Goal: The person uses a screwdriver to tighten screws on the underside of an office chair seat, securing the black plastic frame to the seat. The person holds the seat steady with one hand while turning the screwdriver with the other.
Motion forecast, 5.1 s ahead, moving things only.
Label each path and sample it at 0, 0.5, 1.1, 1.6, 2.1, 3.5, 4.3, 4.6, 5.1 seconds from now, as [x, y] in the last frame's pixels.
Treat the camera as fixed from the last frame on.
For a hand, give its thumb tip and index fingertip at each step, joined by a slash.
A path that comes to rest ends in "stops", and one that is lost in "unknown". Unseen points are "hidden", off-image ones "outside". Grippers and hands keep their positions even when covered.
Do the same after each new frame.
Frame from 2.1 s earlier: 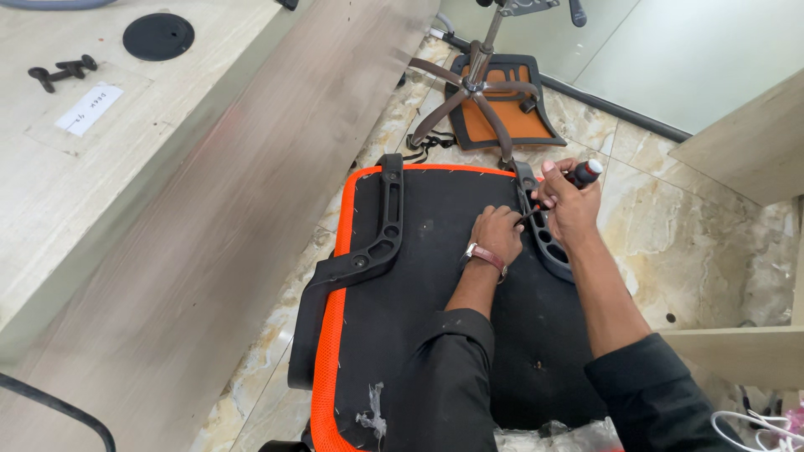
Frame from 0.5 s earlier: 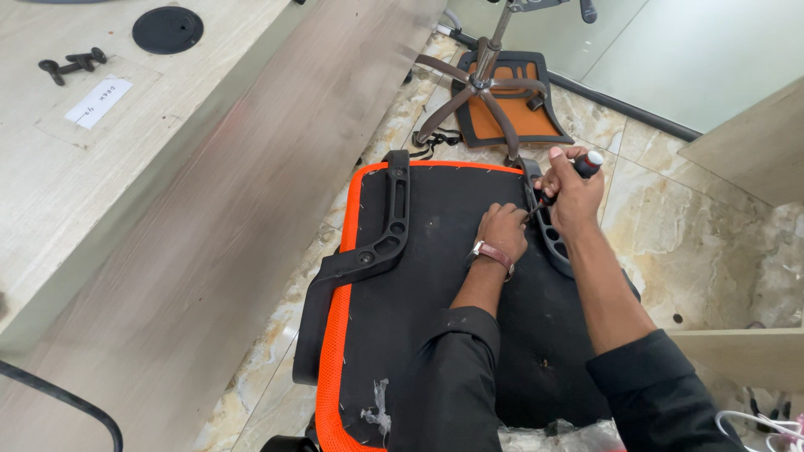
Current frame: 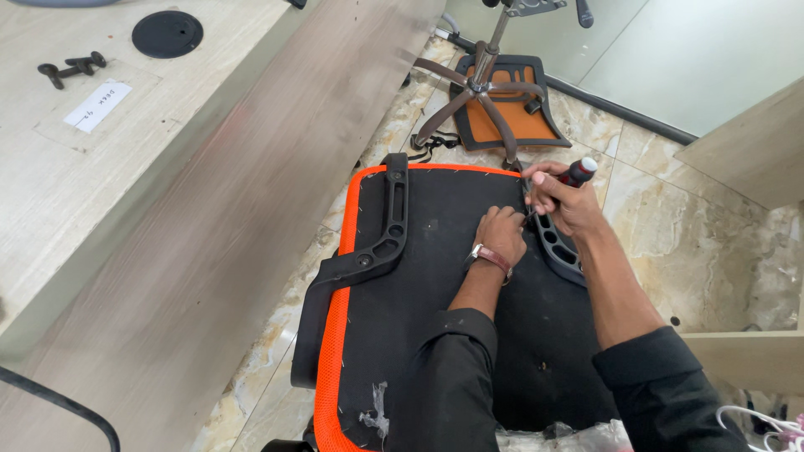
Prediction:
red and black screwdriver: [563, 185] [567, 182] [567, 187] [565, 188] [568, 192] [570, 186] [603, 159] [594, 155] [589, 155]
left hand: [519, 229]/[523, 224] [518, 232]/[523, 224] [527, 227]/[524, 223] [528, 226]/[525, 222] [519, 230]/[526, 225] [520, 229]/[525, 221] [552, 218]/[531, 181] [559, 219]/[536, 184] [561, 220]/[536, 182]
right hand: [535, 175]/[527, 175] [543, 164]/[547, 177] [549, 164]/[555, 174] [549, 164]/[555, 173] [554, 170]/[550, 160] [556, 163]/[561, 173] [605, 144]/[628, 135] [589, 143]/[611, 131] [585, 141]/[607, 129]

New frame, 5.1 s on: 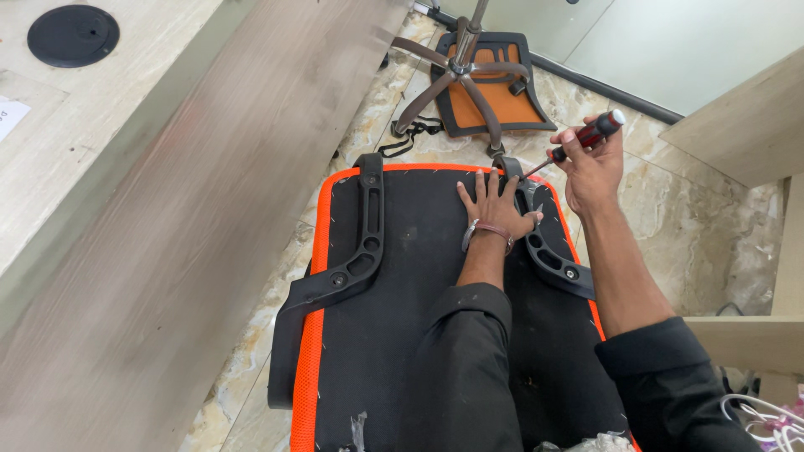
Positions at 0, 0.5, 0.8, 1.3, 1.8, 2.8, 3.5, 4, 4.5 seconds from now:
right hand: [566, 134]/[589, 120] [560, 124]/[572, 122] [576, 110]/[576, 128] [561, 124]/[573, 135] [538, 157]/[556, 139] [541, 151]/[554, 146] [543, 156]/[551, 130] [550, 162]/[566, 127] [548, 124]/[556, 130]

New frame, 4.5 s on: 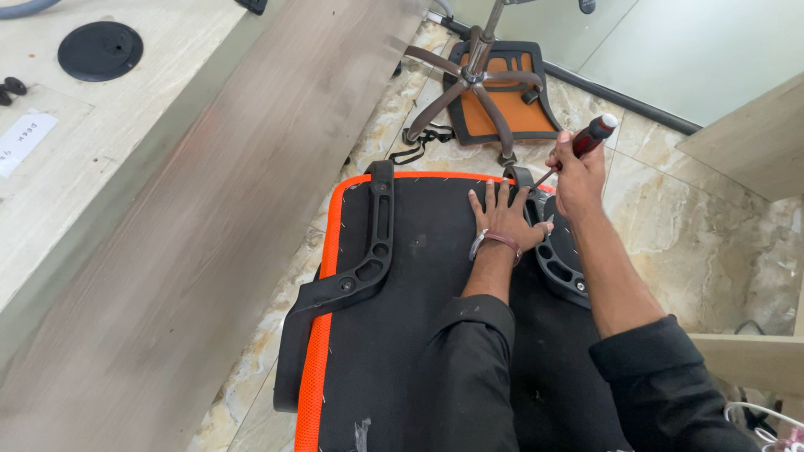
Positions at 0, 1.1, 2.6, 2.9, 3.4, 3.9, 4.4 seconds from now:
red and black screwdriver: [574, 151] [578, 173] [563, 208] [554, 197] [540, 184] stops
left hand: [550, 228]/[524, 187] [514, 237]/[516, 208] [502, 238]/[504, 231] [502, 234]/[503, 229] [501, 233]/[510, 223] stops
right hand: [562, 135]/[570, 140] [567, 159]/[570, 162] [560, 192]/[559, 192] [543, 184]/[554, 175] [520, 168]/[534, 178] [520, 171]/[537, 181] [513, 181]/[526, 172]

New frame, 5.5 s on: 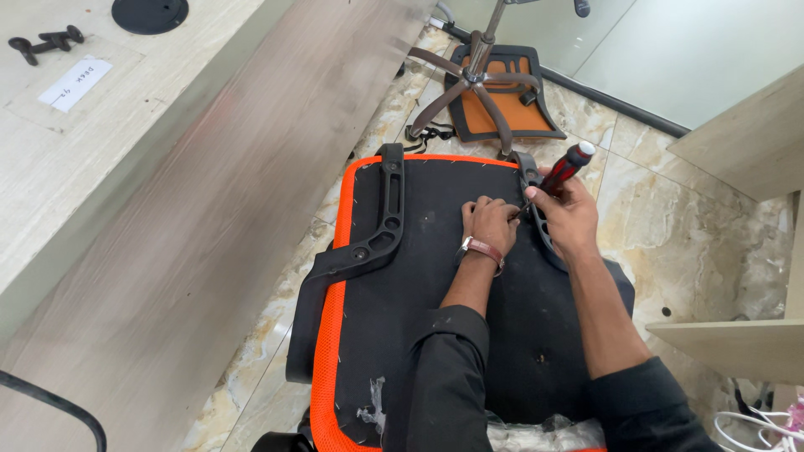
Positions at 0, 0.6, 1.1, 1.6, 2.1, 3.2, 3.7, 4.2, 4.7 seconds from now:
red and black screwdriver: [557, 178] [554, 179] [567, 180] [573, 190] [571, 186] [569, 186] [563, 177] [565, 178] [560, 187]
right hand: [530, 195]/[540, 175] [530, 196]/[538, 177] [546, 198]/[552, 178] [536, 207]/[550, 188] [534, 204]/[546, 187] [527, 207]/[543, 184] [530, 204]/[534, 187] [530, 205]/[535, 190] [522, 208]/[526, 203]

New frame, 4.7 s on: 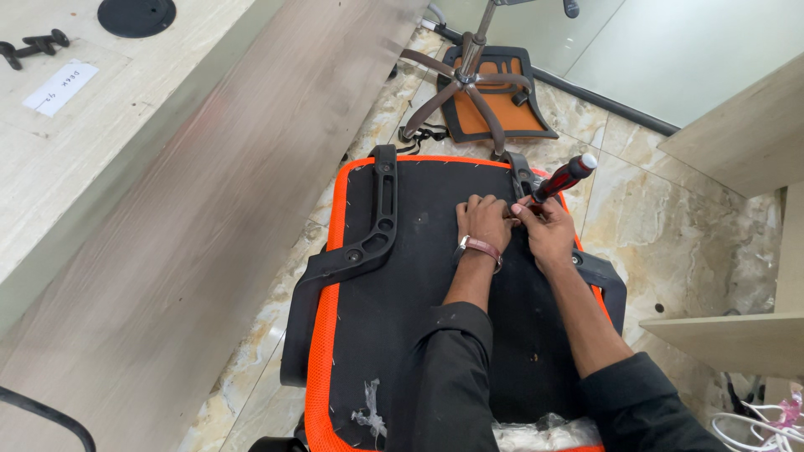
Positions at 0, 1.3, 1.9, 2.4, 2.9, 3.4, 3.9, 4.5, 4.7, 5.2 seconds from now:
right hand: [515, 208]/[519, 203] [521, 207]/[525, 197] [523, 208]/[529, 188] [526, 204]/[533, 186] [519, 209]/[521, 201] [521, 208]/[522, 196] [525, 204]/[529, 194] [525, 207]/[530, 188] [523, 207]/[524, 195] [525, 207]/[531, 190]

